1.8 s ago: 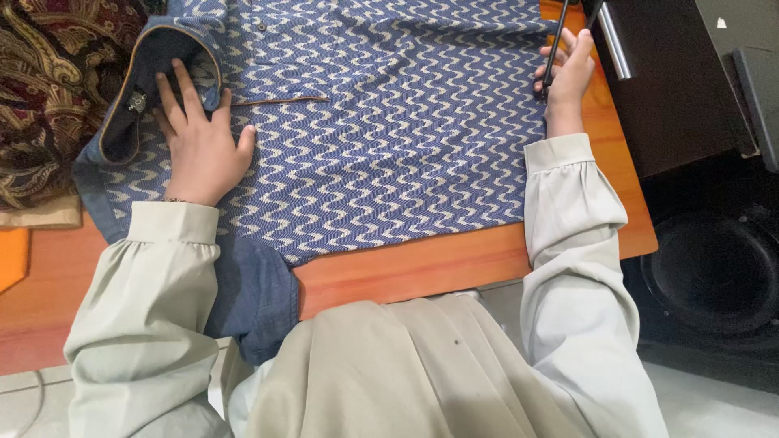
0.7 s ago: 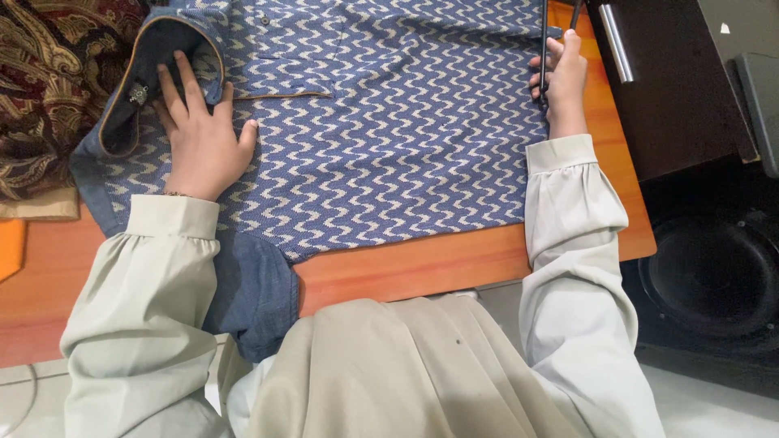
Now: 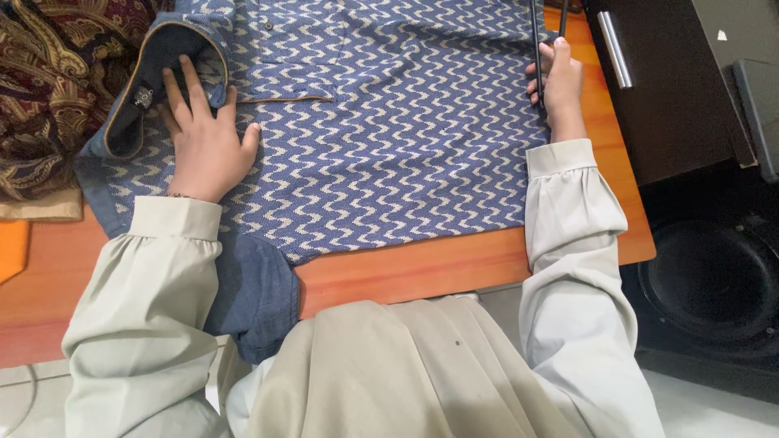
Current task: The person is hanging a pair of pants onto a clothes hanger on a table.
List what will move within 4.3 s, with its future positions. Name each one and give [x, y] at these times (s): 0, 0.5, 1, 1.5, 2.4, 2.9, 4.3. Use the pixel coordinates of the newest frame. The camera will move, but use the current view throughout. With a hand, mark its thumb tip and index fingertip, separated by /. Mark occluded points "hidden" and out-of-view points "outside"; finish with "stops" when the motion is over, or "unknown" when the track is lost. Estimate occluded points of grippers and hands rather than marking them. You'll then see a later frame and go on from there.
black plastic clothes hanger: [549, 10] outside outside outside [435, 6] [447, 2] [444, 5]
right hand: [564, 38]/[538, 45] [548, 39]/[519, 45] [534, 37]/[506, 41] [516, 39]/[488, 43] [488, 53]/[463, 67] [492, 43]/[499, 75] [492, 48]/[497, 78]

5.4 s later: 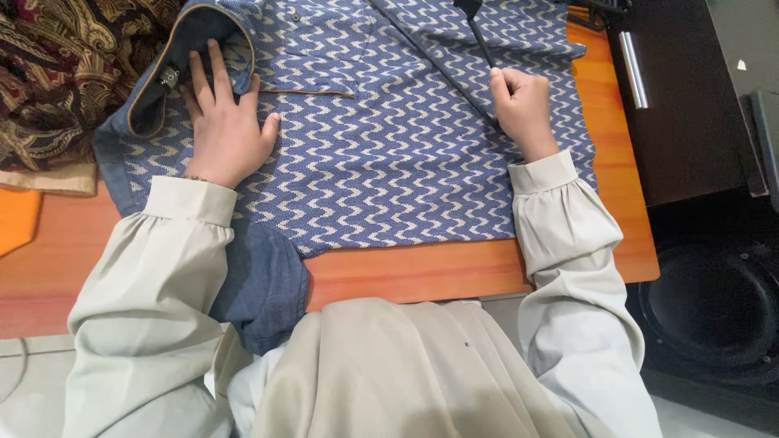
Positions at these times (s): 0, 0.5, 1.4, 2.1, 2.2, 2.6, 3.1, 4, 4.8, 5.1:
black plastic clothes hanger: [435, 21] [394, 48] [386, 44] [386, 40] [388, 40] [384, 38] [388, 42] [386, 37] [389, 27] [436, 7]
right hand: [495, 69]/[498, 97] [468, 84]/[479, 104] [459, 82]/[464, 109] [458, 82]/[466, 109] [460, 81]/[466, 109] [456, 80]/[462, 108] [457, 86]/[463, 116] [453, 84]/[468, 119] [454, 70]/[466, 106] [493, 44]/[496, 79]

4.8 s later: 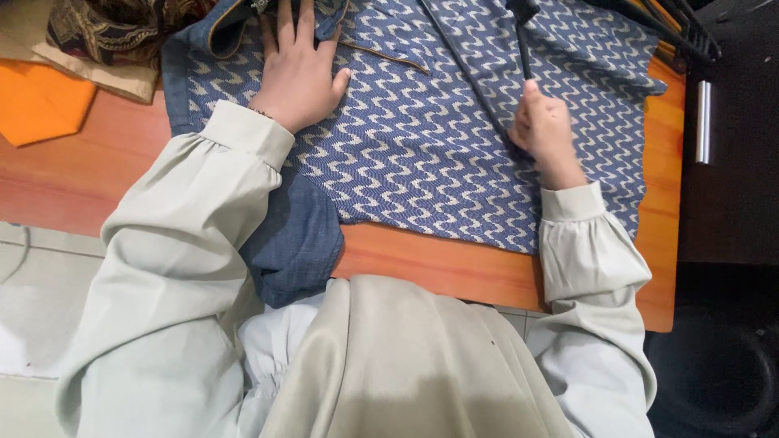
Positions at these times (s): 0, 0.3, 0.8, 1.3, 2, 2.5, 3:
black plastic clothes hanger: [480, 22] [529, 15] [483, 23] [553, 16] [463, 45] stops
right hand: [531, 82]/[532, 121] [574, 67]/[566, 102] [536, 81]/[536, 124] [567, 73]/[566, 116] [532, 89]/[536, 131] [519, 94]/[523, 136] [524, 93]/[534, 135]

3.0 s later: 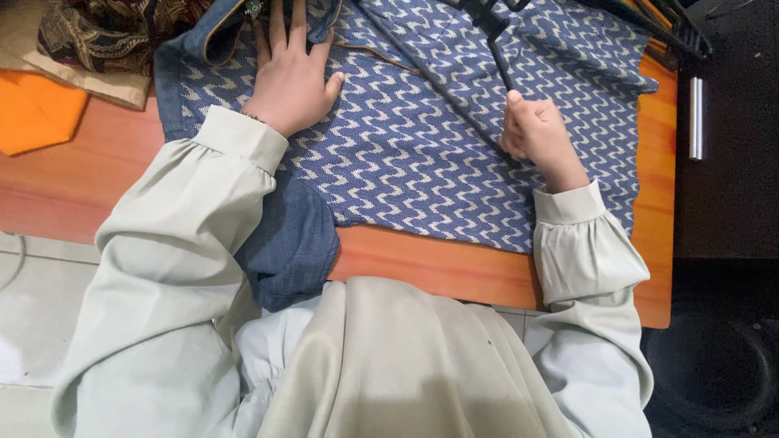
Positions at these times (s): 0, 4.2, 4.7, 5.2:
black plastic clothes hanger: [449, 46] [390, 102] [388, 100] [396, 93]
blue shirt with white wavy pattern: [436, 97] hidden [420, 80] [419, 79]
right hand: [514, 93]/[525, 134] [447, 147]/[477, 148] [445, 147]/[474, 147] [451, 146]/[481, 151]

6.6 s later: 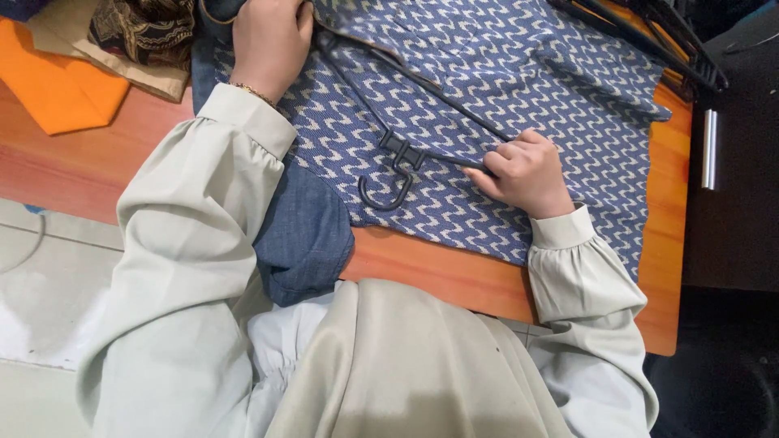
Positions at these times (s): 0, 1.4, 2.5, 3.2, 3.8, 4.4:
black plastic clothes hanger: [419, 118] [454, 126] [498, 147] [532, 152] [552, 185] [652, 204]
blue shirt with white wavy pattern: [444, 95] [446, 97] [455, 98] [459, 100] [474, 139] [487, 152]
left hand: [306, 6]/outside [317, 35]/[327, 9] [326, 36]/[329, 26] [326, 36]/[327, 24] [345, 87]/[344, 82] [375, 87]/[392, 50]
right hand: [469, 166]/[503, 174] [525, 142]/[541, 157] [552, 140]/[555, 130] [573, 144]/[572, 128] [591, 183]/[596, 170] [514, 86]/[512, 67]

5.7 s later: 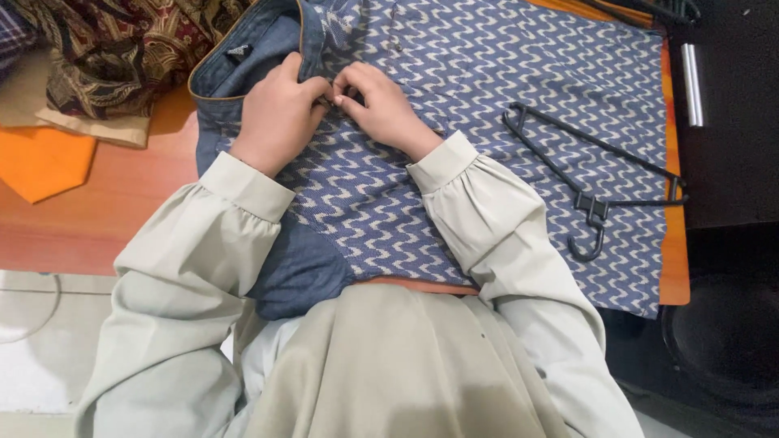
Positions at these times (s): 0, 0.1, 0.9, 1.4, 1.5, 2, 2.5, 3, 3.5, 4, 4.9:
left hand: [326, 106]/[325, 97] [330, 103]/[326, 93] [339, 101]/[332, 91] [335, 99]/[329, 90] [335, 101]/[329, 92] [338, 103]/[332, 89] [336, 110]/[321, 37] [335, 92]/[310, 67] [332, 115]/[323, 105] [330, 109]/[322, 107] [329, 100]/[322, 98]
right hand: [337, 99]/[341, 92] [341, 99]/[344, 91] [348, 94]/[349, 90] [349, 112]/[348, 95] [350, 110]/[348, 96] [350, 103]/[349, 91] [354, 92]/[351, 83] [361, 79]/[359, 74] [348, 90]/[351, 88] [347, 94]/[345, 88] [348, 98]/[345, 96]

